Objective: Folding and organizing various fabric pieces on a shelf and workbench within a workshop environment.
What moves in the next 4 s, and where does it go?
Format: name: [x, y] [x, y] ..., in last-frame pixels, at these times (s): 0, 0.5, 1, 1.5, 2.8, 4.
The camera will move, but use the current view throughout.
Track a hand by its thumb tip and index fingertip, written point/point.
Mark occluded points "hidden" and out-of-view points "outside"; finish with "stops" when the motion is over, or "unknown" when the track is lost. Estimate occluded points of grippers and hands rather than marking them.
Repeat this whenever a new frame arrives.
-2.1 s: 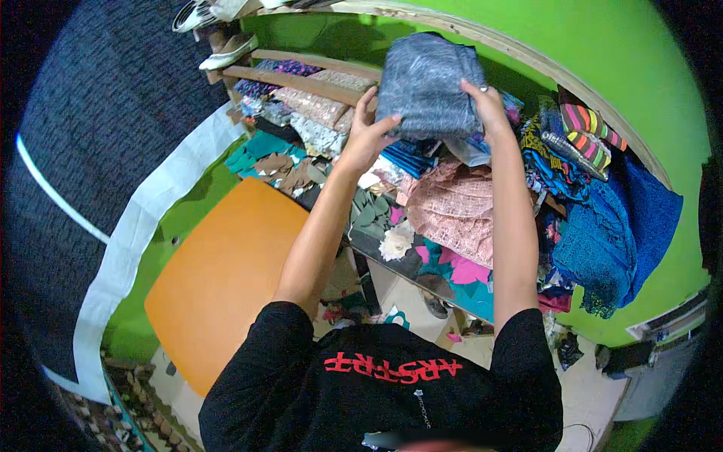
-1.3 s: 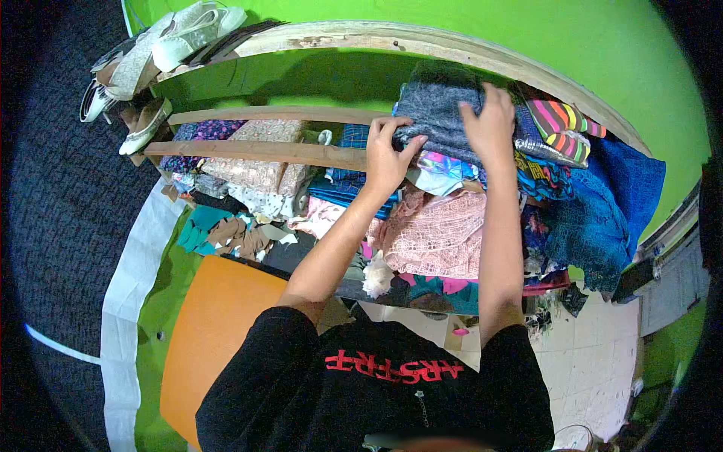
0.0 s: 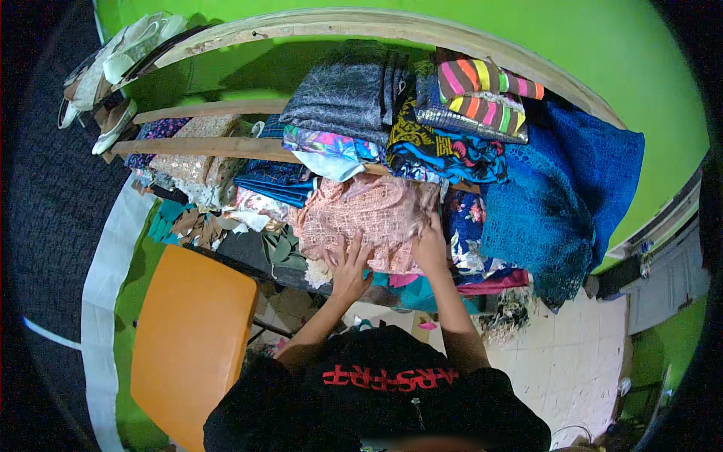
left hand: [369, 272]/[371, 244] [363, 255]/[374, 232] [383, 271]/[374, 238] [450, 275]/[442, 271] [506, 252]/[495, 205] [453, 155]/[445, 138]
right hand: [419, 236]/[419, 211] [425, 242]/[423, 217] [431, 252]/[454, 217] [470, 290]/[501, 257] [583, 194]/[615, 172] [544, 249]/[563, 234]

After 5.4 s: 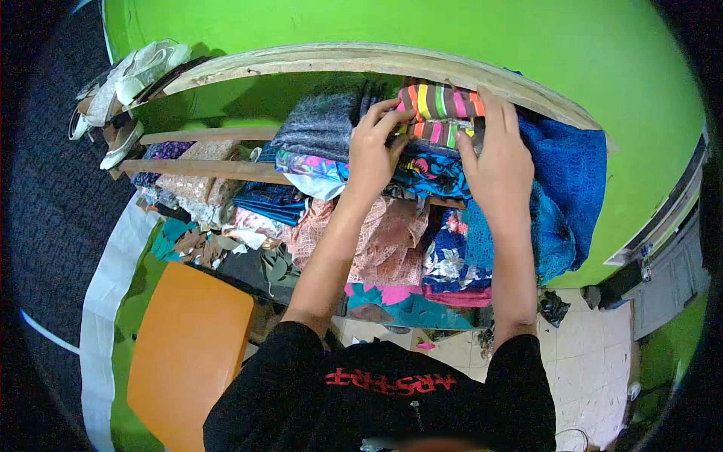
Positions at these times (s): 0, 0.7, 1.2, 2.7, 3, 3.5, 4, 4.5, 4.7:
folded gray fabric: [322, 120] [340, 121] [330, 125] [319, 125] stops
left hand: [409, 137]/[409, 114] [327, 170]/[330, 121] [306, 179]/[298, 137] [273, 211]/[252, 189] [276, 218]/[254, 196] [275, 202]/[264, 185] [225, 217]/[229, 213] [196, 187]/[196, 195] [202, 184]/[197, 193]
right hand: [468, 134]/[478, 102] [443, 168]/[465, 135] [310, 247]/[313, 248] [294, 222]/[318, 185] [299, 225]/[319, 190] [298, 202]/[317, 183] [297, 219]/[301, 207] [209, 254]/[208, 243] [214, 210]/[220, 193]

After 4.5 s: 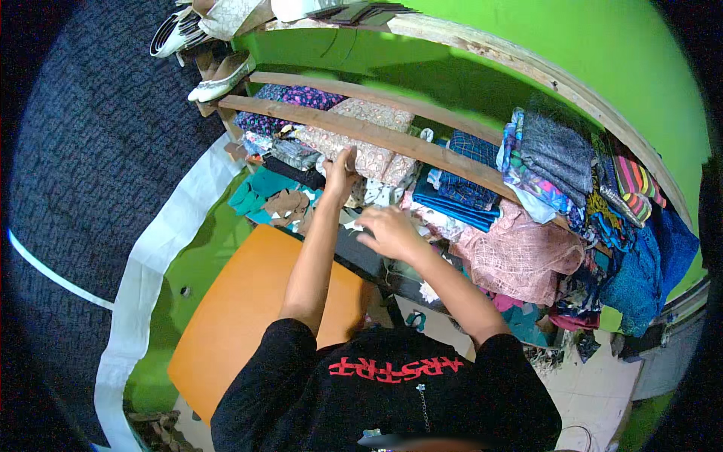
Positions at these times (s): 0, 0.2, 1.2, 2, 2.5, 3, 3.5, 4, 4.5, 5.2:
left hand: [349, 151]/[333, 157] [357, 150]/[334, 154] [338, 159]/[339, 161] [345, 180]/[340, 184] [338, 214]/[335, 208] [344, 207]/[342, 198] [296, 197]/[300, 191] [287, 146]/[284, 127] [290, 145]/[289, 130] [297, 143]/[282, 127]
right hand: [364, 239]/[363, 225] [384, 189]/[398, 171] [366, 191]/[367, 160] [373, 196]/[369, 164] [369, 205]/[368, 167] [377, 197]/[371, 166] [301, 248]/[301, 232] [295, 100]/[306, 91] [306, 91]/[319, 114] [318, 113]/[306, 94]

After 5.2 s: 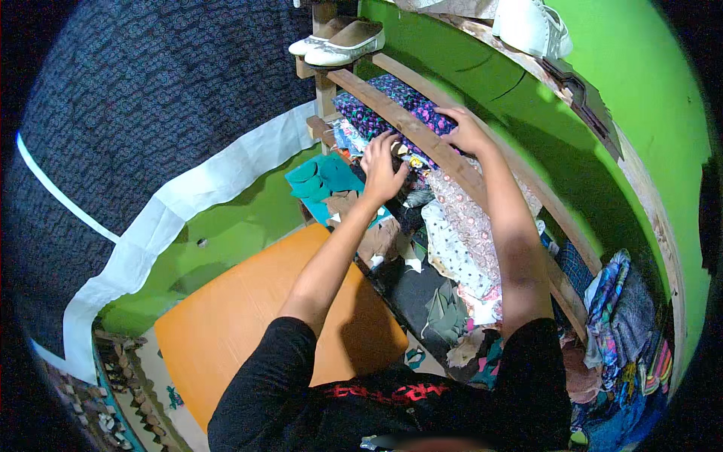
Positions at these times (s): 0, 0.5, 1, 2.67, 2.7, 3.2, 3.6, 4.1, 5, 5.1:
small gray patterned cloth: [413, 186] [400, 177] [401, 174] [406, 181] [403, 180] [399, 169] [401, 176] [406, 184] stops
left hand: [405, 166]/[396, 138] [399, 186]/[383, 171] [411, 194]/[398, 184] [419, 199]/[408, 203] [417, 200]/[406, 203] [428, 180]/[408, 157] [414, 205]/[399, 173] [407, 232]/[405, 204] [369, 218]/[361, 201] [360, 202]/[351, 189]
right hand: [440, 140]/[435, 111] [435, 149]/[428, 130] [439, 125]/[439, 119] [443, 147]/[452, 137] [444, 148]/[454, 139] [443, 144]/[456, 139] [433, 142]/[445, 134] [419, 107]/[418, 100] [357, 174]/[358, 154] [348, 151]/[351, 130]

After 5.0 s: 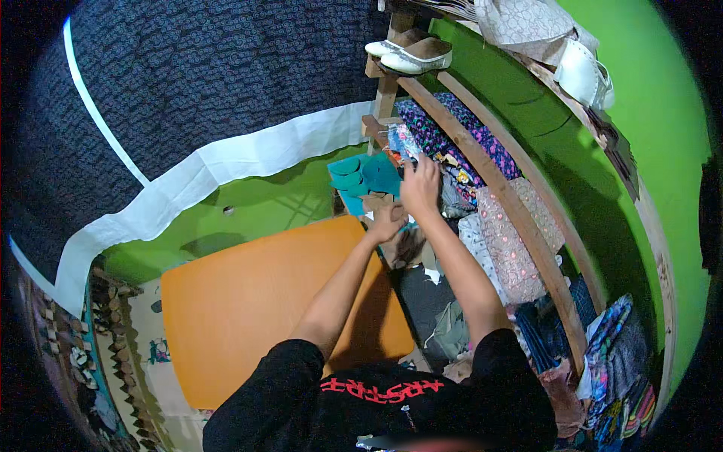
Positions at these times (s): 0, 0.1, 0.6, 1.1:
left hand: [407, 222]/[402, 205] [401, 205]/[395, 192] [399, 151]/[393, 156] [411, 151]/[408, 158]
right hand: [407, 178]/[413, 160] [403, 155]/[410, 137] [409, 144]/[434, 115] [424, 145]/[440, 126]

